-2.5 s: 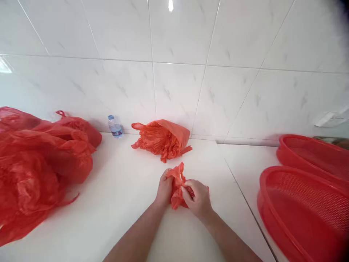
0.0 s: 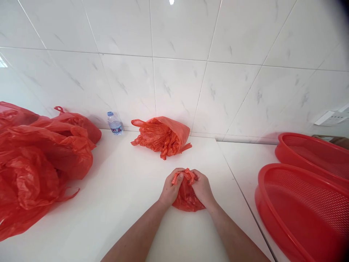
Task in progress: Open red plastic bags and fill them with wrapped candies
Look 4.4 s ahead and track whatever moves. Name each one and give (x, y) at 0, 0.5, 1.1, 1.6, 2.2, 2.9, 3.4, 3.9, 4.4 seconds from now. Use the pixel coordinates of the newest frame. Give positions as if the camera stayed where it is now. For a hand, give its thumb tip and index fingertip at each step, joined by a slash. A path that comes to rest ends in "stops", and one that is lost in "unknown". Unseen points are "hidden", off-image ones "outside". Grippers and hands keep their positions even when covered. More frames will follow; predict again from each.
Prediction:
small red plastic bag: (187, 195) (189, 191) (191, 181) (188, 183) (186, 192) (143, 171) (102, 166) (100, 173) (100, 173)
left hand: (183, 173)/(188, 173) (181, 174)/(184, 166) (169, 167)/(174, 173) (188, 183)/(185, 167) (186, 178)/(182, 184) (130, 165)/(132, 173) (110, 166)/(94, 166) (150, 159)/(147, 151) unknown
right hand: (188, 177)/(186, 178) (200, 171)/(197, 167) (215, 167)/(219, 165) (188, 182)/(188, 172) (185, 180)/(185, 184) (187, 179)/(185, 178) (186, 180)/(184, 179) (186, 180)/(184, 179) (186, 177)/(184, 177)

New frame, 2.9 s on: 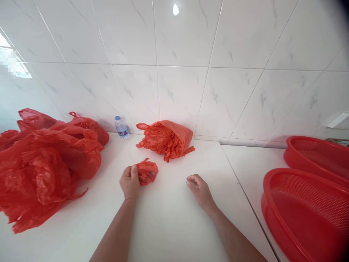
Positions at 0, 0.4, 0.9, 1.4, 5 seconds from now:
small red plastic bag: (146, 172) (109, 166) (107, 173) stops
left hand: (134, 166)/(137, 174) (117, 167)/(102, 167) (153, 161)/(151, 153) unknown
right hand: (189, 181)/(187, 181) (189, 182)/(187, 181) (188, 182)/(186, 181) (189, 180)/(187, 180) (214, 171)/(229, 165)

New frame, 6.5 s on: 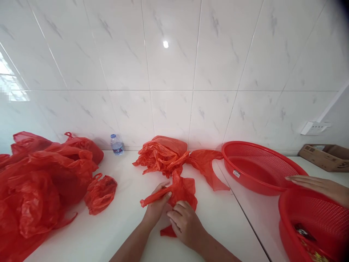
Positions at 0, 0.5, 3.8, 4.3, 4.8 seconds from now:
small red plastic bag: (101, 194) (101, 194) (135, 187) (135, 197) (130, 199)
left hand: (170, 192)/(172, 186) (166, 196)/(165, 199) (132, 200)/(135, 182) (134, 208)/(136, 191) (188, 227)/(194, 220)
right hand: (175, 217)/(168, 218) (207, 188)/(207, 186) unknown

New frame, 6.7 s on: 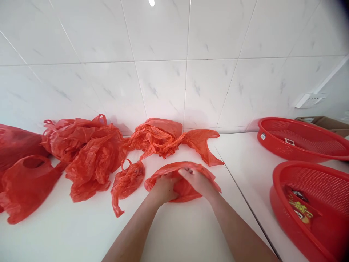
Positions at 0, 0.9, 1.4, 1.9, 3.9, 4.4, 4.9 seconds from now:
bunch of wrapped candies: (299, 206) (299, 206) (299, 206) (289, 201) (181, 180) stops
left hand: (175, 192)/(183, 179) (162, 173)/(159, 174) (163, 173)/(160, 174) (164, 173)/(161, 175) (168, 176)/(167, 175) (168, 176)/(168, 176) (164, 175)/(164, 174)

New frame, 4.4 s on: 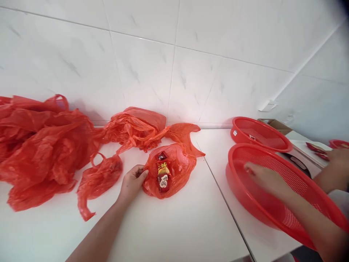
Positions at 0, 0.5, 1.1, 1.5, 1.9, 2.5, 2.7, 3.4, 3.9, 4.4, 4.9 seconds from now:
red plastic bag with handles: (168, 171) (166, 172) (168, 171) (164, 172) (160, 155) (163, 177) (164, 178) (167, 178) (166, 181) (167, 182) (164, 176)
bunch of wrapped candies: (162, 173) (162, 173) (162, 173) (163, 161) hidden hidden hidden hidden hidden hidden hidden
left hand: (149, 170)/(148, 170) (144, 169)/(144, 168) (158, 183)/(150, 177) (137, 157)/(136, 160) (128, 105)/(123, 109) (164, 146)/(167, 145) (162, 151)/(170, 148) (159, 158)/(162, 160) (156, 157)/(155, 163) (161, 164)/(160, 169) (151, 167)/(150, 173)
right hand: (250, 166)/(251, 167) (178, 174)/(173, 174) (188, 164)/(193, 150) (196, 150)/(196, 153) (214, 120)/(213, 121) (164, 150)/(162, 138) (161, 150)/(157, 148) (170, 146)/(167, 157) (167, 163)/(160, 159) (171, 160)/(166, 156) (178, 150)/(178, 147)

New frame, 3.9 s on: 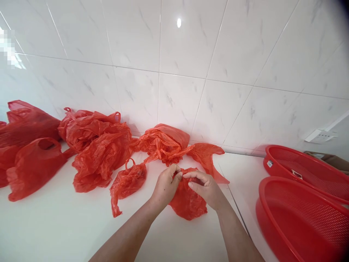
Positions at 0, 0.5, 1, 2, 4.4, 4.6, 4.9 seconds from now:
small red plastic bag: (129, 181) (129, 181) (129, 181) (129, 181) (138, 172) (139, 165) (137, 166)
red plastic bag with handles: (188, 199) (189, 200) (187, 194) (186, 207) (20, 223) stops
flat red plastic bag: (206, 156) (206, 156) (206, 156) (206, 156) (193, 178) (188, 186) (185, 192)
left hand: (180, 173)/(179, 178) (184, 180)/(182, 185) (174, 181)/(173, 187) (176, 206)/(181, 203) (137, 188)/(139, 174) (143, 179)/(140, 166) (169, 223)/(171, 192)
right hand: (191, 181)/(184, 175) (194, 179)/(190, 173) (201, 170)/(201, 167) (186, 192)/(185, 196) (182, 211)/(179, 203) (175, 236)/(172, 215) unknown

